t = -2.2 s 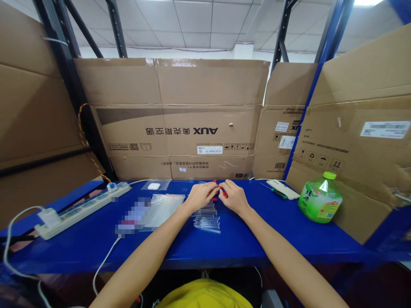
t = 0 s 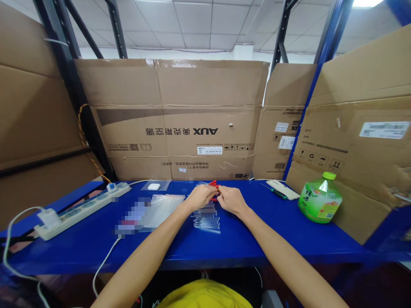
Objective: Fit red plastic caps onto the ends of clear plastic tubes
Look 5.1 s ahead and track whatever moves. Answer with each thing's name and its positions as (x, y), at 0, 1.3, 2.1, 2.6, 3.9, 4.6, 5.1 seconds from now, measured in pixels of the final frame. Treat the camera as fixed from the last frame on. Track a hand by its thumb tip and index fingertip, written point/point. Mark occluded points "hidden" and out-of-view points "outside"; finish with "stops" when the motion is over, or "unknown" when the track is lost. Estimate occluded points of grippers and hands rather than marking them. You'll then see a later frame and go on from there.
left hand: (217, 193)/(217, 197) (218, 195)/(216, 200) (215, 193)/(215, 194) (217, 193)/(216, 198) (213, 191)/(210, 194) (210, 206)/(210, 204) (208, 199)/(210, 198)
right hand: (220, 195)/(219, 194) (219, 196)/(219, 196) (218, 194)/(218, 194) (219, 194)/(219, 194) (238, 172)/(238, 174) (235, 186)/(238, 192) (221, 190)/(222, 192)

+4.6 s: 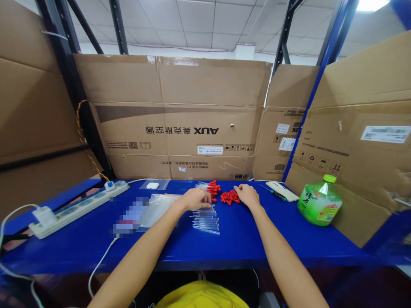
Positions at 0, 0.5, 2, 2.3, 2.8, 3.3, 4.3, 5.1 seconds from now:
left hand: (210, 207)/(210, 205) (207, 200)/(209, 198) (213, 196)/(213, 198) (214, 194)/(212, 196) stops
right hand: (235, 187)/(237, 193) (221, 190)/(222, 193) (216, 195)/(215, 197) (217, 194)/(214, 194) (219, 191)/(216, 193) (218, 192)/(218, 191) (220, 190)/(218, 194) (218, 192)/(217, 194)

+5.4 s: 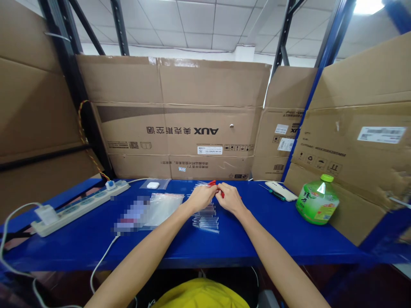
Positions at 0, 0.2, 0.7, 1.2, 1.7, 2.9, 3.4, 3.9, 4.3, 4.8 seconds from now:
red plastic cap: hidden hidden (215, 173) (204, 180) hidden hidden hidden hidden hidden hidden
thin clear plastic tube: hidden hidden hidden (217, 182) (229, 181) (222, 171) (224, 171) (225, 171) (223, 168) (218, 171)
left hand: (216, 192)/(216, 193) (216, 192)/(216, 194) (214, 180)/(216, 181) (213, 180)/(211, 184) (222, 188)/(216, 199) (204, 171)/(200, 184) (206, 165)/(201, 178) (209, 177)/(208, 188) (217, 184)/(213, 192) (218, 179)/(209, 188)
right hand: (220, 192)/(217, 194) (221, 192)/(218, 194) (218, 186)/(216, 184) (219, 183)/(224, 191) (218, 181)/(223, 195) (212, 166)/(213, 179) unknown

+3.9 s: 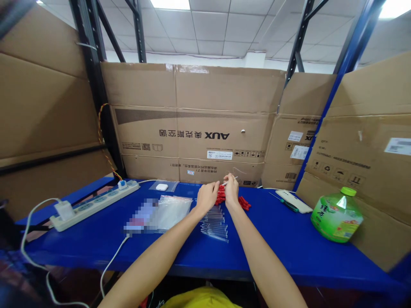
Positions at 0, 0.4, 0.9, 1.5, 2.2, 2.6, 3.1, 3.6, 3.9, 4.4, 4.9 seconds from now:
thin clear plastic tube: (236, 177) (234, 173) (228, 176) (221, 180) (218, 183) (230, 175) (224, 178) (217, 185) (222, 184) (225, 180) (224, 180)
left hand: (219, 182)/(218, 194) (227, 190)/(223, 198) (229, 185)/(219, 194) (213, 180)/(212, 190) (218, 193)/(219, 195) (220, 197)/(221, 195) (218, 192)/(218, 195) (217, 190)/(216, 195) (219, 190)/(219, 195) (219, 193)/(218, 197) (214, 189)/(218, 192)
right hand: (232, 171)/(226, 181) (236, 172)/(235, 183) unknown

